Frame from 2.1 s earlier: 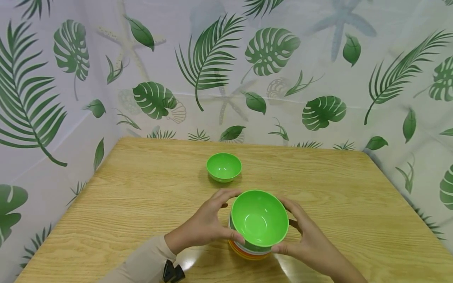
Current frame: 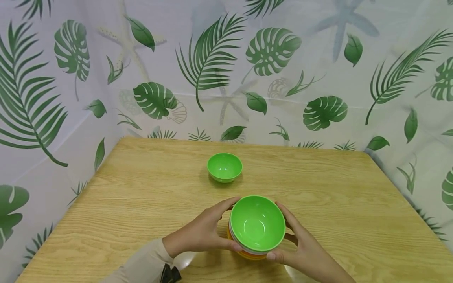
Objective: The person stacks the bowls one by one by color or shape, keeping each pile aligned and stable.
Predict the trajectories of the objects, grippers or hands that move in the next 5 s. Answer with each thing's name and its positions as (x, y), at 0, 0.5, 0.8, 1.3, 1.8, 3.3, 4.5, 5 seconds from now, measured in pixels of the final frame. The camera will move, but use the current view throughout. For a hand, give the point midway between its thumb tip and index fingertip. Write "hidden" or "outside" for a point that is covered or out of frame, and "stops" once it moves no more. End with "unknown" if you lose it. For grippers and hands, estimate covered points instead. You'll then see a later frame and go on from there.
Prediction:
green plastic bowl: (225, 167) (225, 167) (225, 167) (225, 167) (224, 167) (240, 162) (264, 167) (268, 173)
left hand: (248, 214) (242, 190) (226, 162) (215, 153) (216, 160) (232, 155) (251, 158) (254, 166)
right hand: (274, 217) (281, 205) (290, 197) (289, 195) (290, 194) (287, 171) (285, 167) (288, 174)

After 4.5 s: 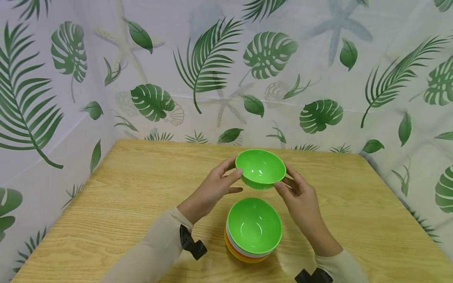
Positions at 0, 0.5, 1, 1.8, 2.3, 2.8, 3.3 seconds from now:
green plastic bowl: (260, 169) (265, 176) (265, 185) (262, 208) (257, 219) (255, 222) (256, 223)
left hand: (248, 160) (251, 168) (255, 176) (251, 197) (248, 208) stops
right hand: (282, 169) (285, 177) (285, 185) (280, 207) (275, 215) (271, 218) (273, 218)

